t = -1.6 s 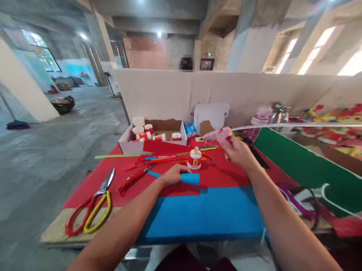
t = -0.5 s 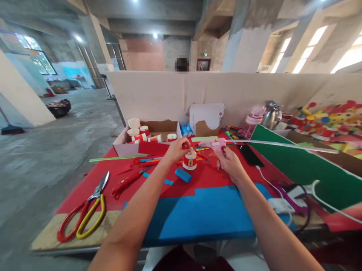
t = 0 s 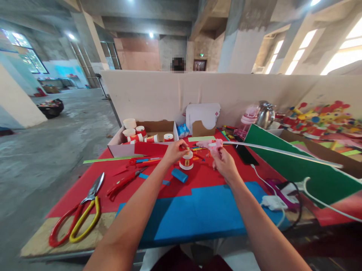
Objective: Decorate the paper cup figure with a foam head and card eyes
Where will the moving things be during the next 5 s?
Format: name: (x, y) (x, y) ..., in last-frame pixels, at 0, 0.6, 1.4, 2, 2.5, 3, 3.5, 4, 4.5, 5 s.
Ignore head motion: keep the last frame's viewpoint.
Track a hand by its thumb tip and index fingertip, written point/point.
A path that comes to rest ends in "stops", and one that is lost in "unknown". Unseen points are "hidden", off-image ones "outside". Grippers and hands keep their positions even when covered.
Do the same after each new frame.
pink hot glue gun: (215, 146) (213, 149) (210, 149) (210, 148) (210, 148) (209, 147) (212, 149) (223, 152) (224, 158) (217, 158)
right hand: (210, 150)/(213, 154) (209, 152)/(212, 156) (207, 152)/(209, 156) (206, 152)/(209, 156) (206, 152)/(209, 156) (206, 151)/(208, 155) (208, 152)/(211, 157) (220, 153)/(222, 159) (221, 157)/(223, 164) (217, 151)/(216, 152)

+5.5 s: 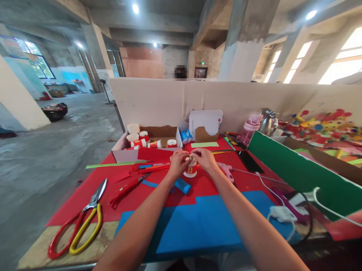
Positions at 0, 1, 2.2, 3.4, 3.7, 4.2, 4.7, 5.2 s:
right hand: (192, 154)/(190, 155) (190, 156)/(190, 157) (195, 173)/(195, 184) (195, 160)/(191, 158) stops

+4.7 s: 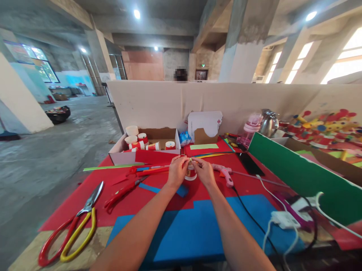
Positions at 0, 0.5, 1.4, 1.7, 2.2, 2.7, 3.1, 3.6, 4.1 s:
left hand: (189, 160)/(191, 160) (189, 160)/(192, 159) (188, 161)/(193, 159) (188, 161)/(192, 160) (187, 159)/(190, 156) (180, 156)/(184, 155) (182, 156)/(183, 158) (180, 157)/(179, 162) (177, 171)/(176, 173)
right hand: (192, 161)/(188, 159) (192, 161)/(189, 159) (192, 161)/(189, 160) (193, 161)/(189, 159) (193, 160)/(190, 157) (194, 167)/(194, 177) (194, 167)/(193, 177) (192, 169)/(196, 180) (188, 166)/(196, 157)

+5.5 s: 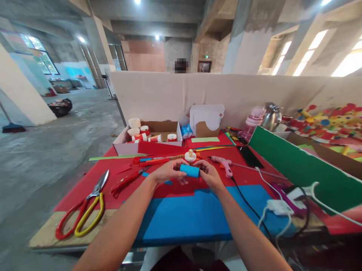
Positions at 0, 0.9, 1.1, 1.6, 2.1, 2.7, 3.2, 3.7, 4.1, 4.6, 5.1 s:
pink hot glue gun: (225, 163) (225, 163) (225, 163) (225, 163) (225, 163) (224, 163) (230, 148) (217, 143) (213, 145) stops
blue foam cylinder: (189, 171) (190, 172) (191, 171) (190, 171) (175, 155) (169, 151) stops
left hand: (188, 175)/(189, 167) (186, 175)/(190, 171) (186, 173)/(189, 170) (185, 173)/(190, 171) (174, 158)/(176, 154) (168, 155)/(170, 152) stops
right hand: (195, 170)/(195, 167) (192, 172)/(195, 171) (193, 171)/(196, 169) (194, 171)/(197, 169) (227, 159)/(228, 164) (222, 165)/(227, 166) (229, 152)/(227, 154) (212, 151)/(214, 149) (210, 153)/(211, 150) stops

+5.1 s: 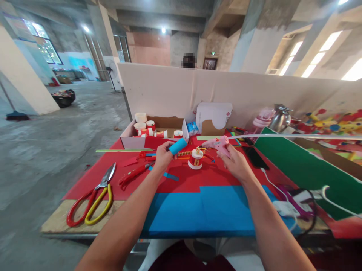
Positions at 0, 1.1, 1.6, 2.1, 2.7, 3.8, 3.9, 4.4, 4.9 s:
pink hot glue gun: (220, 145) (220, 144) (220, 144) (220, 144) (220, 144) (223, 144) (224, 145) (228, 151) (226, 159)
right hand: (219, 152)/(218, 150) (219, 152)/(219, 151) (219, 152)/(219, 149) (218, 152)/(219, 151) (219, 152)/(219, 149) (220, 149)/(221, 152) (220, 150)/(223, 155) (224, 150)/(223, 155) (225, 154)/(228, 157)

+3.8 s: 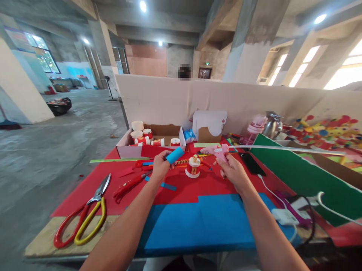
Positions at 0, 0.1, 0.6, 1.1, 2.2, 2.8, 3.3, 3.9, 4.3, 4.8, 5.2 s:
pink hot glue gun: (219, 152) (219, 154) (224, 159) (222, 166) (227, 168) stops
blue foam cylinder: (175, 156) (175, 156) (175, 156) (175, 156) (195, 151) stops
left hand: (172, 161)/(175, 157) (173, 160)/(175, 157) (173, 160)/(175, 157) (173, 160)/(175, 156) (189, 151)/(195, 149) (190, 151)/(196, 149) (190, 151)/(196, 149) (189, 152)/(196, 150) (190, 152)/(196, 149) (187, 150)/(191, 143) (177, 140)/(181, 139)
right hand: (216, 157)/(217, 160) (216, 158)/(219, 163) (221, 157)/(220, 163) (222, 162)/(225, 164) (194, 160)/(195, 156) (195, 161)/(194, 157) (194, 160)/(195, 157) (194, 160)/(195, 156) (207, 160)/(202, 154) (211, 158)/(206, 151) unknown

